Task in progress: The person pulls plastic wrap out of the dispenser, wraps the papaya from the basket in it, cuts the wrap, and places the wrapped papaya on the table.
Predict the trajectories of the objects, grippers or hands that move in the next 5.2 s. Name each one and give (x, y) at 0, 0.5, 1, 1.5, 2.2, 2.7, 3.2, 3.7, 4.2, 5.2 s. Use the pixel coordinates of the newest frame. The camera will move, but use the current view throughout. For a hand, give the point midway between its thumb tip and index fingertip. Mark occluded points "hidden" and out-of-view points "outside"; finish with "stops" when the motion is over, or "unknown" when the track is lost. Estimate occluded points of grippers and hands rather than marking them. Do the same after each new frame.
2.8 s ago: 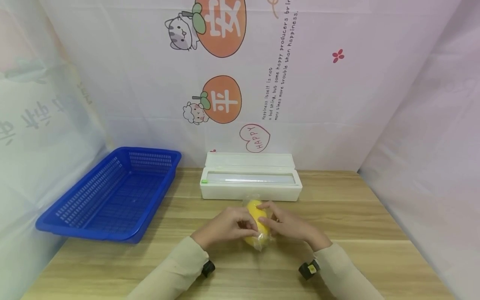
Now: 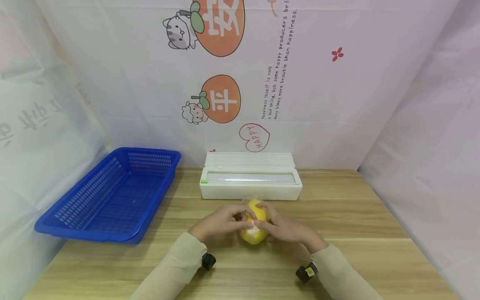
left hand: (258, 223) (260, 226) (259, 229) (258, 225) (259, 226) (254, 217) (254, 210) (258, 208) (263, 204) (262, 203)

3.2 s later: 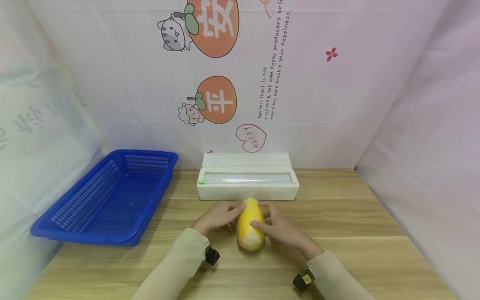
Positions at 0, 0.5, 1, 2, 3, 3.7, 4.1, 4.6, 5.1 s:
left hand: (251, 210) (255, 208) (260, 204) (259, 203) (252, 203) (252, 200) (250, 200) (251, 208) (253, 222)

